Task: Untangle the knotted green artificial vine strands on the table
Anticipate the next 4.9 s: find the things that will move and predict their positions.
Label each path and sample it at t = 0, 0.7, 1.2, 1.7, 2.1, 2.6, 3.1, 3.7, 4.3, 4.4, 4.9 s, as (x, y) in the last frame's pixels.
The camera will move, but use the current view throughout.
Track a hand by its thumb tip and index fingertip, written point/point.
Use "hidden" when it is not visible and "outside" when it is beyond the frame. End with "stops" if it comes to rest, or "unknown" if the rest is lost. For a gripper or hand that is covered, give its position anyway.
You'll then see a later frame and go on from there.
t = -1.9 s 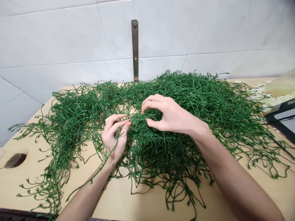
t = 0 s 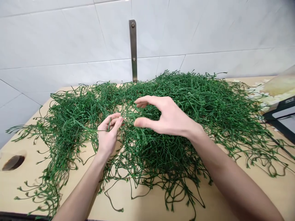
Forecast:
green artificial vine strand: (105, 130) (109, 130) (113, 133) (116, 133) (118, 134) (121, 130) (133, 114) (132, 111) (128, 110) (129, 110) (132, 111)
left hand: (123, 118)/(120, 116) (130, 123)/(128, 120) (131, 125)/(124, 121) (133, 126)/(127, 125) (132, 127)/(128, 125) (135, 126)/(129, 125) (142, 114)/(137, 113) (139, 111)/(135, 112) (140, 111)/(137, 112) (140, 111)/(137, 111) (142, 112)/(140, 113)
right hand: (135, 123)/(134, 105) (148, 97)/(147, 99) (138, 119)/(140, 127) (138, 125)/(136, 131) (137, 128)/(137, 134) (137, 129)/(141, 134) (144, 118)/(145, 124) (148, 112)/(144, 118) (141, 114)/(141, 119) (141, 114)/(141, 119) (143, 114)/(143, 120)

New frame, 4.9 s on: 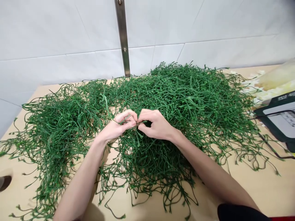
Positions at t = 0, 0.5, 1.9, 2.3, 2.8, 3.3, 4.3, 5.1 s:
green artificial vine strand: (126, 122) (126, 121) (123, 122) (127, 120) (119, 128) (136, 117) (137, 119) (140, 125)
left hand: (137, 122)/(136, 122) (135, 120)/(132, 119) (139, 131)/(130, 115) (137, 126)/(133, 123) (133, 109)/(133, 112) (139, 117)/(137, 119) (141, 123)/(139, 115) (142, 125)/(140, 124)
right hand: (139, 124)/(139, 130) (145, 120)/(141, 130) (138, 124)/(135, 126) (137, 124)/(140, 125) (139, 119)/(145, 118) (140, 121)/(140, 120) (140, 122)/(140, 122) (141, 121)/(145, 125)

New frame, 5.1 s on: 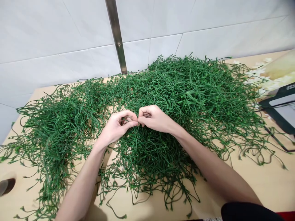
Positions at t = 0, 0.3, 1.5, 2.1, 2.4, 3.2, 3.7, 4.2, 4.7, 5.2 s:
left hand: (139, 124)/(137, 123) (135, 121)/(135, 123) (136, 119)/(133, 125) (139, 120)/(135, 127) (138, 120)/(134, 127) (137, 116)/(135, 125) (138, 116)/(131, 128) (137, 114)/(130, 127) (137, 115)/(131, 126) (135, 114)/(127, 126)

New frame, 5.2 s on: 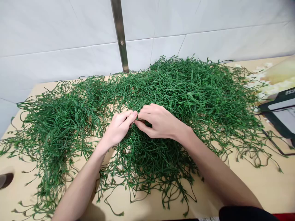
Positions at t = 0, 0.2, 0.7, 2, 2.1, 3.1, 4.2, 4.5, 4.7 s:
green artificial vine strand: (135, 122) (133, 121) (138, 120) (134, 120) (135, 120) (135, 119) (135, 115) stops
left hand: (136, 113)/(128, 124) (135, 113)/(128, 124) (138, 114)/(131, 124) (135, 110)/(133, 119) stops
right hand: (136, 121)/(144, 125) (136, 119)/(140, 119) (139, 120)/(146, 126) (137, 122)/(136, 125) (137, 122)/(137, 125) (136, 122)/(138, 123) stops

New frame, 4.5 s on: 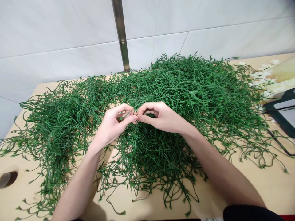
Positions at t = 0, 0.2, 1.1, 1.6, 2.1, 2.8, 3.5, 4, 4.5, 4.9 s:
green artificial vine strand: (136, 114) (136, 114) (132, 120) (132, 122) (133, 123) (135, 123) (131, 122) (133, 120) (131, 117) (127, 112)
left hand: (140, 117)/(134, 117) (139, 117)/(134, 117) (140, 132)/(135, 120) (137, 130)/(137, 122) (138, 132)/(140, 126) (139, 131)/(138, 125) (134, 120)/(135, 119) (133, 118)/(134, 117) (128, 112)/(126, 105) (125, 109)/(123, 111)
right hand: (137, 118)/(139, 120) (137, 120)/(139, 120) (134, 129)/(137, 125) (131, 126)/(138, 129) (133, 129)/(141, 138) (139, 127)/(141, 134) (134, 126)/(139, 130) (136, 122)/(138, 125) (142, 119)/(140, 123) (141, 111)/(139, 104)

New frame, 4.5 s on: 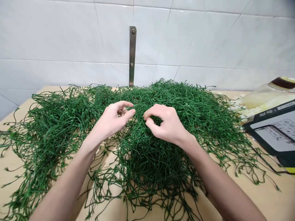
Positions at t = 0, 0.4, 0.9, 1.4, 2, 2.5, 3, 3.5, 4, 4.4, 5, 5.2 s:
green artificial vine strand: (137, 117) (136, 111) (140, 111) (139, 114) (141, 115) (140, 118) (141, 115) (141, 110) (141, 112) (141, 113) (139, 116) (139, 117)
left hand: (136, 111)/(134, 108) (135, 107)/(131, 110) (137, 110)/(132, 117) (133, 111)/(136, 112) (136, 114)/(135, 116) (138, 117)/(136, 122) (136, 109)/(128, 96) (142, 113)/(140, 111) (142, 113)/(141, 110) (142, 112)/(138, 110) (142, 114)/(142, 114) (142, 115)/(143, 115)
right hand: (147, 119)/(145, 123) (147, 113)/(146, 106) (150, 109)/(147, 107) (144, 115)/(144, 114) (149, 115)/(149, 114) (146, 115)/(144, 120) (146, 110)/(144, 116) (146, 107)/(139, 114) (142, 114)/(141, 115) (142, 113)/(140, 120) (139, 119)/(137, 121) (141, 119)/(139, 121)

